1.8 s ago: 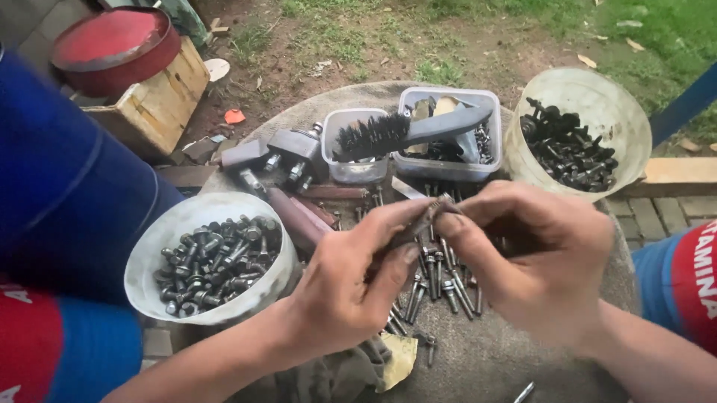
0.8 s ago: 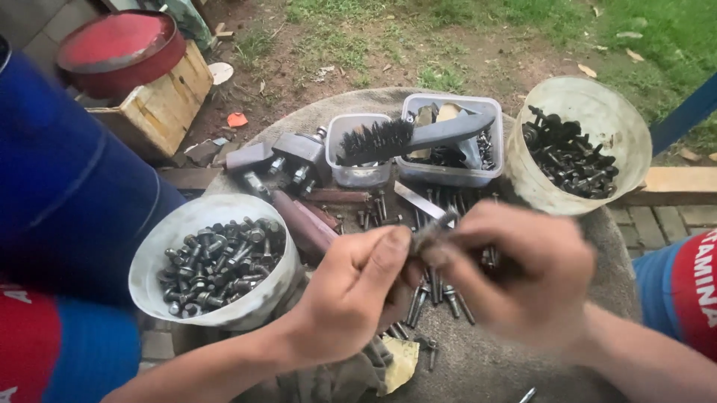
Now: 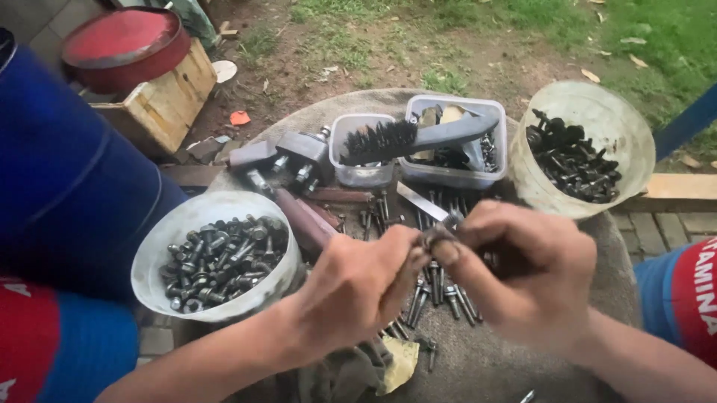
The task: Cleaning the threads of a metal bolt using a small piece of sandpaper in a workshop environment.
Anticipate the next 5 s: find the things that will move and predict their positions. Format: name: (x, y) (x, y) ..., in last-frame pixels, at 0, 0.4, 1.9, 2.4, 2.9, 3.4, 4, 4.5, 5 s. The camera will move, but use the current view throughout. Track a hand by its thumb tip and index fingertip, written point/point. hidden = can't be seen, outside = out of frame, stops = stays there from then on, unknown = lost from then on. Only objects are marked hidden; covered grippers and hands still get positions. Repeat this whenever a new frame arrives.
long steel bolt: (439, 228) (275, 223) (217, 258) stops
short flanged steel bolt: hidden hidden (390, 332) (389, 312) (387, 295) (185, 252) hidden hidden hidden
short hex-head steel bolt: hidden hidden hidden hidden hidden hidden (388, 323) (380, 313) (358, 331)
small gray piece of sandpaper: (437, 237) (425, 193) hidden hidden hidden hidden hidden hidden hidden
left hand: (418, 258)/(414, 270) (277, 242)/(251, 240) (332, 283)/(347, 283) (376, 307)/(369, 296) (381, 313)/(382, 284) (195, 260)/(197, 237) (380, 346)/(380, 327) (378, 342)/(376, 328) (361, 334)/(356, 312)
right hand: (447, 242)/(451, 242) (419, 205)/(418, 201) (402, 342)/(396, 336) (409, 320)/(399, 300) (396, 315)/(398, 284) (391, 315)/(395, 313) (399, 335)/(399, 310) (403, 312)/(386, 303) (389, 342)/(399, 328)

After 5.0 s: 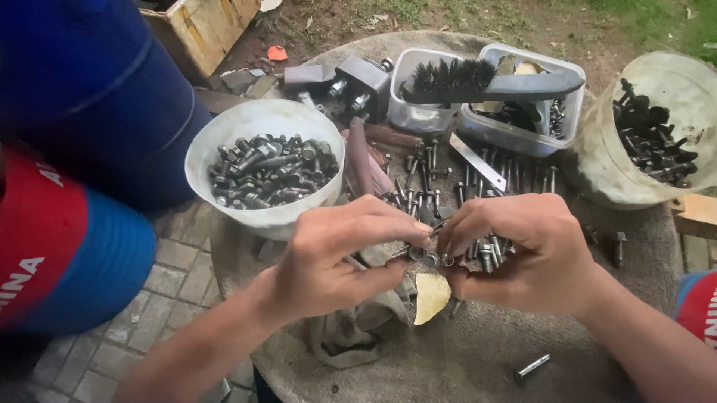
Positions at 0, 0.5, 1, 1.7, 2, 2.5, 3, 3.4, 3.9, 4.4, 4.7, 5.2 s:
short hex-head steel bolt: (412, 254) (413, 265) (413, 264) (498, 181) (490, 147) (482, 184) (472, 163) (486, 159) (492, 159) (488, 165) (484, 162) (479, 181)
small gray piece of sandpaper: hidden hidden hidden hidden (502, 152) (536, 124) (516, 204) (514, 206) (509, 197) (530, 215) (532, 193) (530, 198)
flat silver metal blade: (477, 161) (477, 161) (477, 161) (485, 171) (487, 174) (546, 180) (537, 246) (535, 258) (525, 260) (568, 245) hidden hidden
left hand: (411, 260)/(418, 233) (417, 268)/(414, 238) (420, 275)/(413, 225) (497, 178)/(527, 168) (487, 153)/(513, 131) (479, 200)/(490, 160) (474, 178)/(469, 144) (480, 181)/(485, 164) (477, 175)/(485, 164) (470, 179)/(480, 157) (469, 171)/(475, 159) (469, 180)/(473, 165)
right hand: (438, 272)/(454, 260) (436, 275)/(447, 259) (444, 284)/(436, 274) (490, 200)/(480, 196) (494, 166)/(487, 163) (533, 165)/(531, 169) (532, 246)/(525, 169) (520, 236)/(514, 176) (516, 233)/(515, 173) (536, 245)/(542, 188) (527, 226)/(546, 156) (549, 205)/(566, 188)

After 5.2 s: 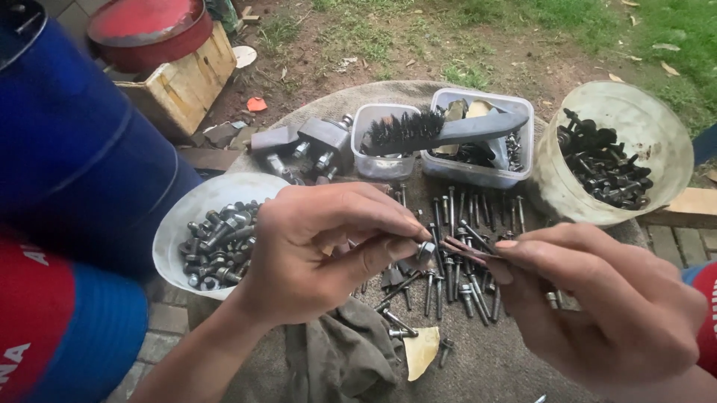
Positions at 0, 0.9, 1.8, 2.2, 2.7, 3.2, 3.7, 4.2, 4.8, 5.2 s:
short hex-head steel bolt: (422, 250) (415, 255) (432, 239) (428, 238) (437, 244) (440, 244) (442, 248) (447, 255) (444, 270) (445, 263)
small gray piece of sandpaper: (479, 254) (466, 261) (482, 219) (481, 252) (477, 256) (475, 255) (475, 260) (477, 267) (471, 284) (480, 275)
left hand: (414, 248)/(414, 236) (413, 248)/(412, 235) (423, 261)/(432, 227) (421, 258)/(420, 230) (437, 261)/(425, 248) (431, 261)/(429, 247) (434, 264)/(428, 251) (438, 261)/(437, 250) (431, 267)/(444, 260) (427, 262)/(440, 257)
right hand: (498, 259)/(508, 242) (493, 258)/(487, 259) (506, 239)/(501, 203) (496, 275)/(476, 245) (486, 276)/(458, 235) (485, 277)/(457, 234) (483, 281)/(458, 237) (484, 290)/(464, 242) (492, 304)/(464, 267) (509, 293)/(481, 253)

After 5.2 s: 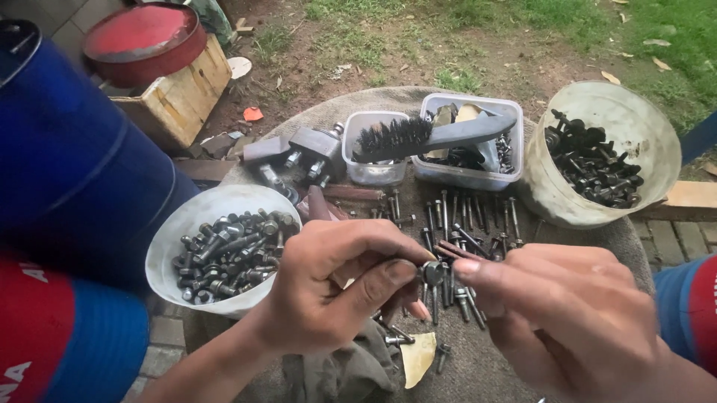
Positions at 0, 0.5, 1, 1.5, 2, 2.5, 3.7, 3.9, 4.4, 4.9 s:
short hex-head steel bolt: (429, 272) (413, 255) (423, 255) (429, 257) (433, 260) (429, 261) (427, 274) (424, 277) (421, 276) (418, 274)
small gray piece of sandpaper: (465, 282) (459, 278) (465, 260) (463, 261) (466, 267) (469, 261) (461, 279) (472, 278) (465, 279) (462, 277)
flat silver metal blade: hidden hidden (517, 292) (518, 298) (520, 304) (527, 303) (521, 315) (532, 318) (527, 316) (520, 312)
left hand: (410, 271)/(425, 265) (391, 256)/(411, 249) (409, 260)/(420, 248) (413, 263)/(422, 250) (415, 264)/(423, 254) (411, 264)/(420, 253) (411, 269)/(430, 265) (404, 264)/(430, 264) (402, 260)/(427, 264) (401, 256)/(421, 268)
right hand: (495, 299)/(465, 260) (486, 285)/(458, 258) (477, 282)/(449, 238) (473, 287)/(450, 241) (475, 288)/(464, 255) (484, 279)/(467, 245) (469, 300)/(450, 261) (477, 295)/(459, 259) (476, 293)/(466, 261) (478, 286)/(463, 259)

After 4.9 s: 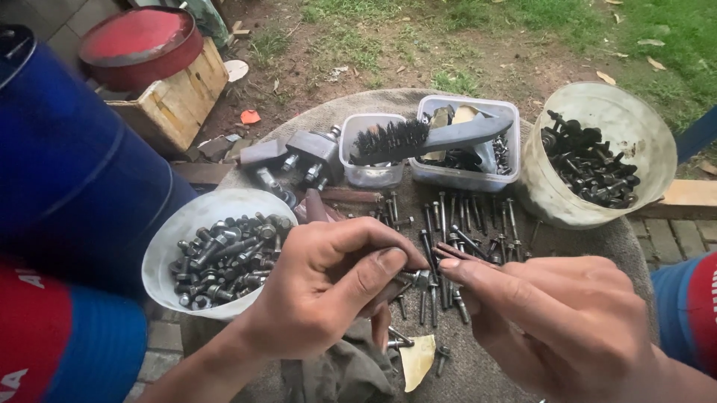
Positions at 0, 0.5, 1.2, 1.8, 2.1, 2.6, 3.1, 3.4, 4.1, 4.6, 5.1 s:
short hex-head steel bolt: (416, 278) (419, 280) (423, 287) (424, 289) (416, 299) (400, 331) (394, 293) (409, 310) (415, 309) (416, 302) (417, 295)
small gray piece of sandpaper: (459, 280) (451, 284) (455, 297) (462, 294) (477, 287) (462, 267) (491, 280) (455, 307) (447, 309) (442, 303) (437, 296)
flat silver metal blade: (518, 314) (511, 311) (508, 314) (519, 316) (531, 309) (499, 289) hidden hidden hidden hidden hidden
left hand: (398, 259)/(419, 272) (402, 263)/(424, 270) (408, 281)/(424, 270) (407, 298)/(414, 281) (414, 310)/(442, 245) (392, 336)/(452, 248) (387, 305)/(412, 254) (402, 319)/(398, 299) (395, 305)/(402, 305) (409, 308)/(396, 301) (415, 299)/(396, 300)
right hand: (476, 288)/(460, 262) (468, 304)/(455, 272) (467, 315)/(431, 304) (475, 314)/(452, 289) (495, 303)/(462, 268) (456, 272)/(474, 237) (491, 294)/(477, 257) (462, 323)/(439, 283) (467, 323)/(444, 280) (454, 323)/(425, 279) (450, 319)/(418, 285)

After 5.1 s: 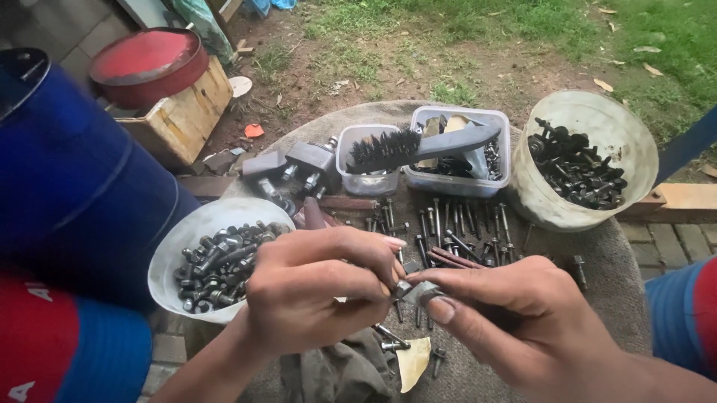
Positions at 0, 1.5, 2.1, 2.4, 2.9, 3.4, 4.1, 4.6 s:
short hex-head steel bolt: (400, 289) (388, 257) (398, 267) (400, 267) (403, 279) (397, 282) (405, 278) (404, 292)
small gray piece of sandpaper: (422, 292) (423, 267) (428, 272) (431, 272) (435, 285) (442, 283) (439, 279) (438, 298)
left hand: (398, 292)/(381, 294) (401, 276)/(382, 278) (403, 287)/(387, 288) (395, 290)/(387, 283) (393, 293)/(387, 283) (388, 297)/(375, 280) (392, 294)/(391, 281) (381, 307)/(379, 278)
right hand: (434, 313)/(405, 282) (437, 289)/(413, 250) (441, 291)/(419, 256) (444, 294)/(422, 255) (448, 304)/(423, 270) (458, 302)/(430, 265) (450, 302)/(427, 262) (444, 312)/(420, 285)

